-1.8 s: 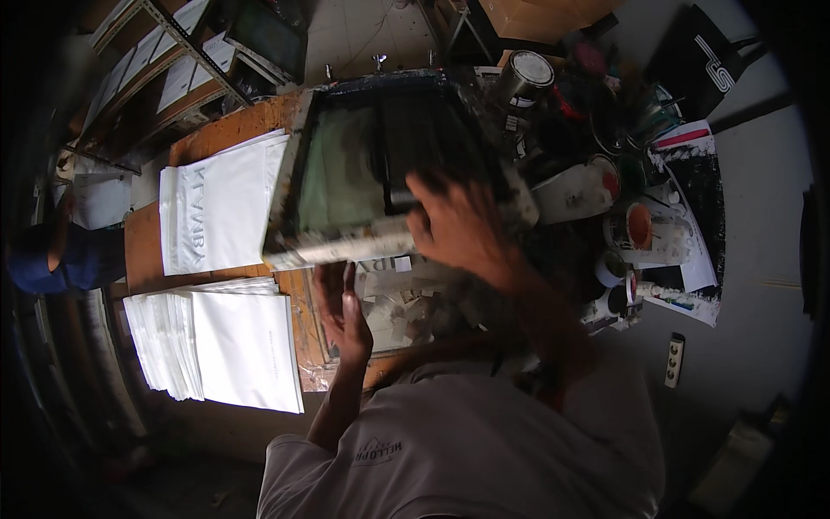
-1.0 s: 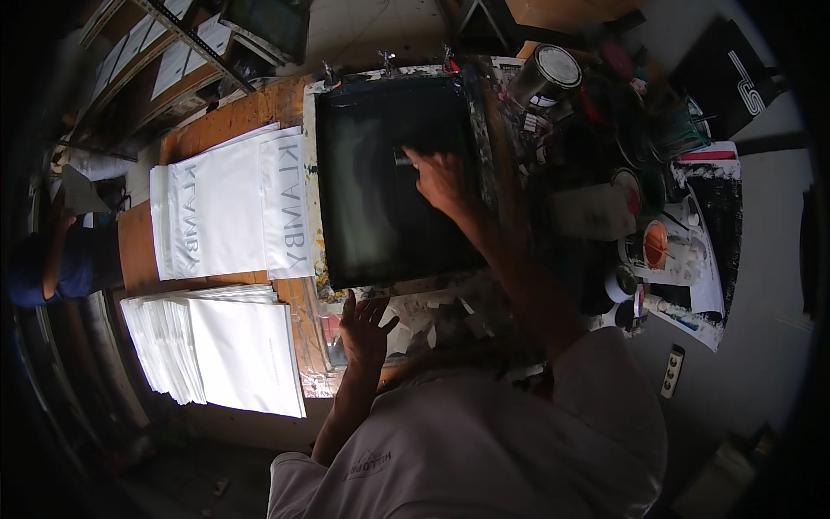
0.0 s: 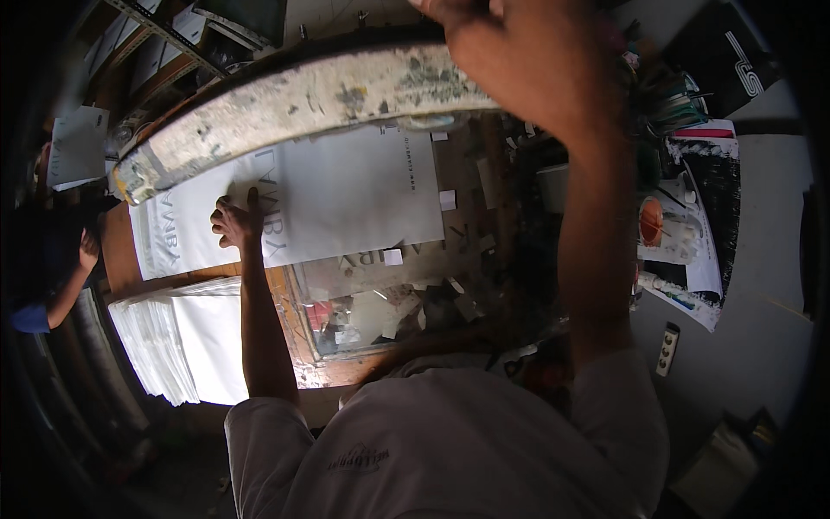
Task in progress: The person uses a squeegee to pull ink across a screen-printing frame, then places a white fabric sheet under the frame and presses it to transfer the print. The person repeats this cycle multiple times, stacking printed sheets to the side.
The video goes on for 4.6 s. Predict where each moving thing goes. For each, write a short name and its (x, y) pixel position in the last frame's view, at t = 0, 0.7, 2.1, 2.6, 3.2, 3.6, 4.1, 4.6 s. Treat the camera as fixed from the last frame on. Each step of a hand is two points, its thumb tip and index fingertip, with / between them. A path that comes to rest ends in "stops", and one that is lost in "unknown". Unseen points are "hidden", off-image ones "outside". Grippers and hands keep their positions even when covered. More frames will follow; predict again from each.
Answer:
screen-printing frame: (331, 91) outside (308, 26) (333, 19) (382, 157) (382, 159) (382, 159) (379, 153)
squeegee: hidden hidden hidden hidden (415, 124) (404, 86) (425, 231) (428, 199)
white KLAMBY sheet: (344, 195) (190, 230) (74, 122) stops
white KLAMBY sheet: (184, 227) (184, 227) (357, 171) (350, 175) (65, 151) stops
left hand: (248, 188)/(230, 200) (155, 266)/(149, 274) (386, 235)/(378, 202) (392, 236)/(387, 205) (339, 294)/(349, 272) (338, 304)/(354, 286) (336, 281)/(356, 274) (299, 294)/(305, 269)
right hand: outside outside outside outside (422, 133)/(414, 110) (409, 98)/(388, 79) (431, 248)/(409, 222) (432, 224)/(423, 181)

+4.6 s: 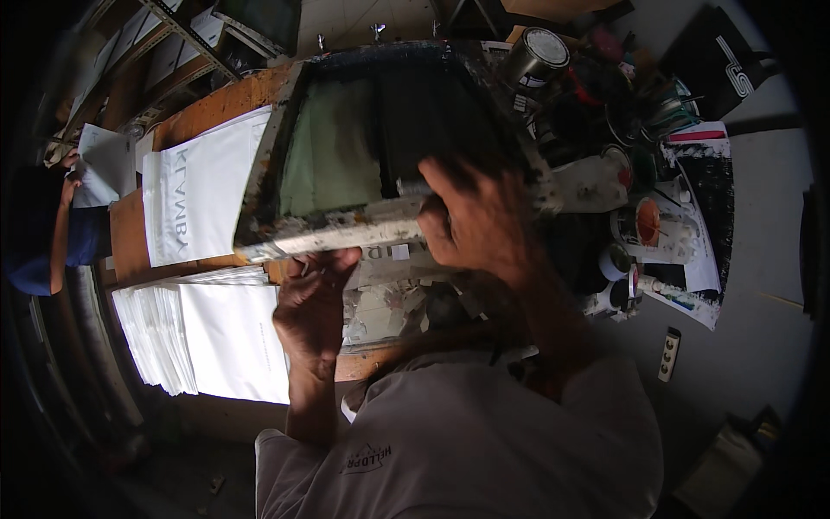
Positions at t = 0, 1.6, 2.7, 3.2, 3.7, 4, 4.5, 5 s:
screen-printing frame: (386, 149) (351, 21) (317, 38) (378, 133) (387, 161) (387, 161) (386, 160) (344, 102)
squeegee: (431, 187) outside hidden (417, 137) (433, 247) (413, 162) (424, 181) outside
white KLAMBY sheet: (201, 192) (264, 182) (352, 178) (275, 187) (275, 187) (275, 187) (275, 187) (346, 206)
left hand: (308, 276)/(315, 251) (288, 227)/(282, 225) (394, 239)/(386, 208) (362, 262)/(340, 224) (343, 279)/(363, 272) (339, 280)/(364, 271) (343, 294)/(363, 281) (250, 171)/(242, 169)
right hand: (434, 210)/(426, 171) outside outside (413, 153)/(408, 116) (430, 262)/(413, 235) (418, 179)/(401, 152) (429, 185)/(416, 162) (452, 20)/outside

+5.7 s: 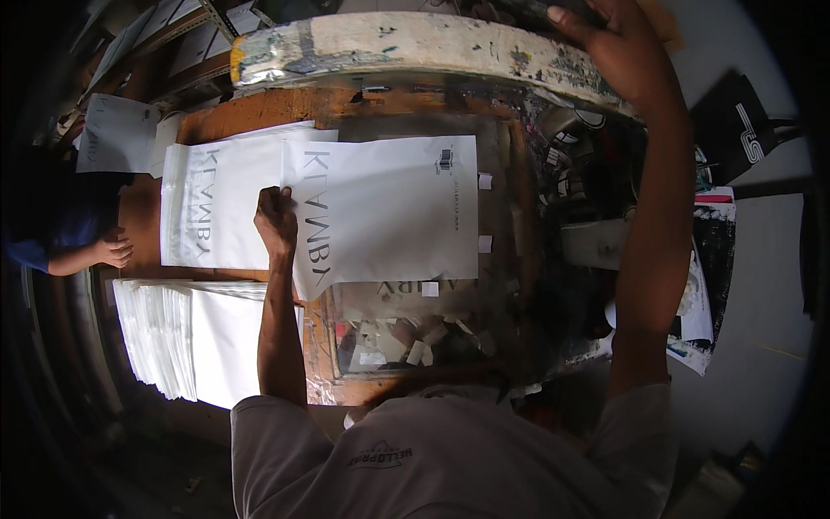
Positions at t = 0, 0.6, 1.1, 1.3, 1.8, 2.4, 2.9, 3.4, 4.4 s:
screen-printing frame: (434, 54) (463, 54) (438, 70) (422, 75) (430, 75) (443, 187) (428, 197) (428, 197) (415, 106)
squeegee: (581, 10) (558, 13) (578, 28) (565, 54) (530, 121) (489, 192) (458, 127) (459, 243) hidden
white KLAMBY sheet: (383, 210) (223, 210) (96, 112) stops
white KLAMBY sheet: (223, 201) (223, 201) (309, 191) (350, 199) (389, 208) (314, 208) (314, 208) (314, 208) (402, 211)
left hand: (284, 191)/(280, 196) (180, 236)/(171, 236) (344, 246)/(343, 240) (429, 257)/(426, 233) (418, 268)/(415, 236) (401, 303)/(385, 265) (368, 323)/(386, 307) (369, 310)/(387, 305) (292, 187)/(281, 188)
right hand: (552, 17)/outside (558, 22)/outside (545, 35)/(546, 4) (544, 34)/(532, 13) (600, 50)/(558, 23) (505, 203)/(499, 167) (461, 140)/(449, 117) (463, 260)/(446, 231) (523, 78)/(532, 81)

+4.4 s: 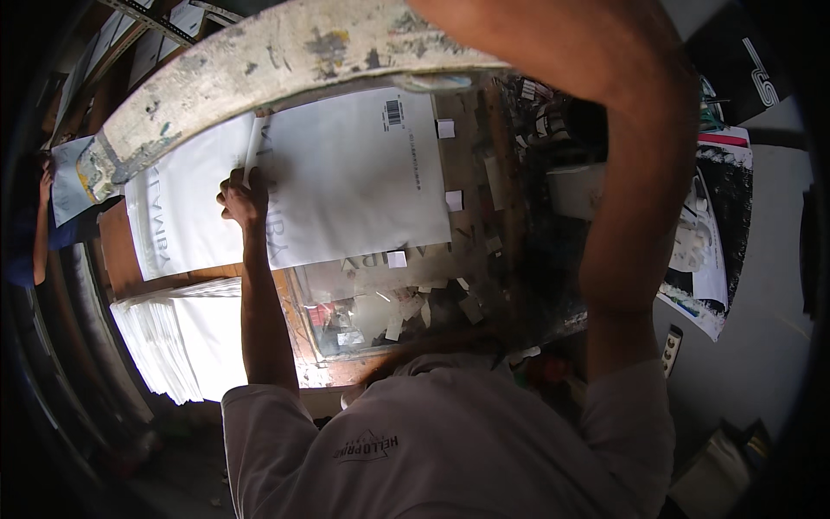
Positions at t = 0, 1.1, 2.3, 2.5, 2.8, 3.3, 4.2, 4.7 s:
screen-printing frame: (305, 62) outside (288, 23) (299, 21) (308, 24) (381, 156) (391, 150) (381, 159)
squeegee: hidden outside hidden hidden hidden (435, 219) (416, 91) (431, 230)
white KLAMBY sheet: (353, 175) (74, 120) (74, 120) (74, 120) (74, 120) hidden hidden hidden
white KLAMBY sheet: (182, 214) (228, 180) (356, 170) (356, 175) (341, 189) (232, 208) stops
left hand: (243, 169)/(235, 172) (266, 230)/(259, 230) (390, 235)/(376, 204) (392, 238)/(379, 206) (388, 241)/(374, 210) (346, 295)/(333, 258) (341, 276)/(370, 272) (327, 312)/(344, 289)
right hand: outside outside outside outside outside (428, 236)/(420, 193) (414, 110)/(397, 85) (452, 239)/(433, 207)

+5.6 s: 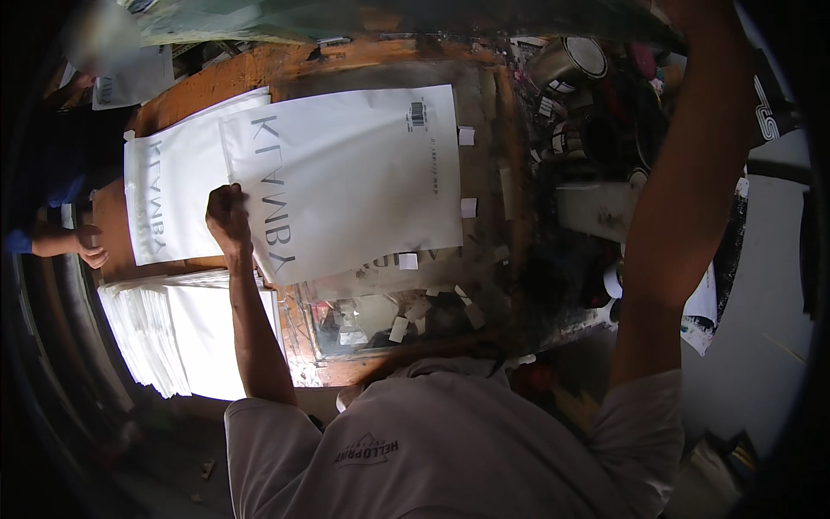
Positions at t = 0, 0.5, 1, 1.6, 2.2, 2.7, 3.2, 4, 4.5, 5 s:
screen-printing frame: (409, 16) outside (390, 21) (402, 163) (396, 169) (397, 158) (381, 94) outside (404, 6) (373, 24)
squeegee: hidden hidden outside (499, 78) (481, 98) (492, 212) (587, 44) hidden hidden hidden
white KLAMBY sheet: (348, 179) (337, 154) (198, 180) (98, 68) (98, 68) (98, 68) hidden hidden hidden hidden
white KLAMBY sheet: (179, 188) (179, 188) (179, 188) (179, 188) (179, 188) (179, 188) (187, 199) (250, 180) (360, 160) (358, 172)
white KLAMBY sheet: hidden hidden hidden hidden hidden hidden hidden hidden (277, 190) (248, 221)
left hand: (232, 189)/(233, 191) (212, 145)/(214, 142) (151, 232)/(134, 227) (352, 300)/(359, 297) (340, 306)/(357, 278) (341, 302)/(349, 306) (258, 226)/(236, 213) (336, 213)/(332, 201) (411, 221)/(397, 188) (399, 238)/(374, 207)

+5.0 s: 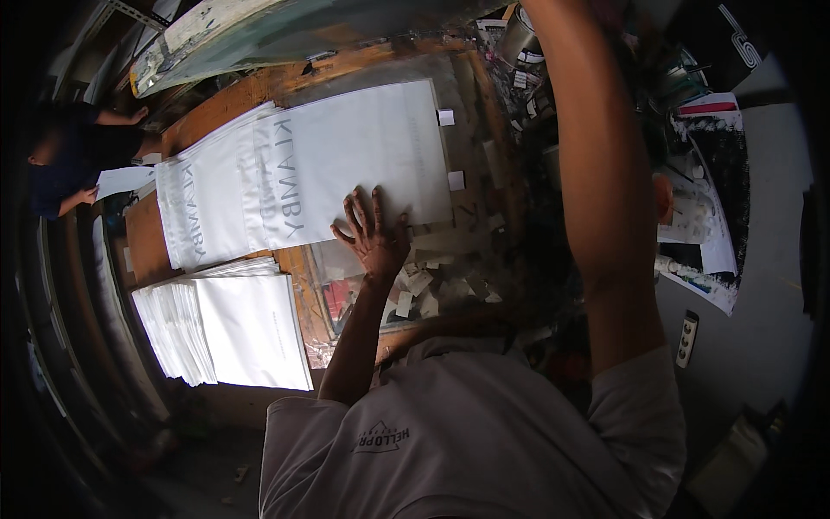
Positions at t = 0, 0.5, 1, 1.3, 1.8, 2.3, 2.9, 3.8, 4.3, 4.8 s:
screen-printing frame: (305, 32) (272, 27) (280, 19) (272, 18) (301, 14) (348, 14) (347, 90) (394, 148) (394, 148) (373, 129)
squeegee: hidden hidden hidden outside hidden hidden outside (417, 95) (439, 221) (413, 143)
white KLAMBY sheet: (357, 162) (293, 174) (247, 170) (241, 177) (318, 161) (355, 166) (286, 181) (286, 181) (286, 181) hidden
white KLAMBY sheet: (249, 188) (371, 150) (311, 142) (277, 157) (224, 184) stops
left hand: (399, 217)/(373, 190) (235, 237)/(215, 228) (311, 143)/(290, 138) (311, 138)/(304, 142) (416, 189)/(410, 160) (402, 220)/(394, 189) (389, 231)/(373, 199) (359, 266)/(379, 261) (355, 262)/(378, 257) (306, 248)/(326, 225)
right hand: outside outside outside outside outside outside (428, 19)/outside (426, 117)/(408, 95) (440, 243)/(419, 218) (415, 166)/(418, 134)

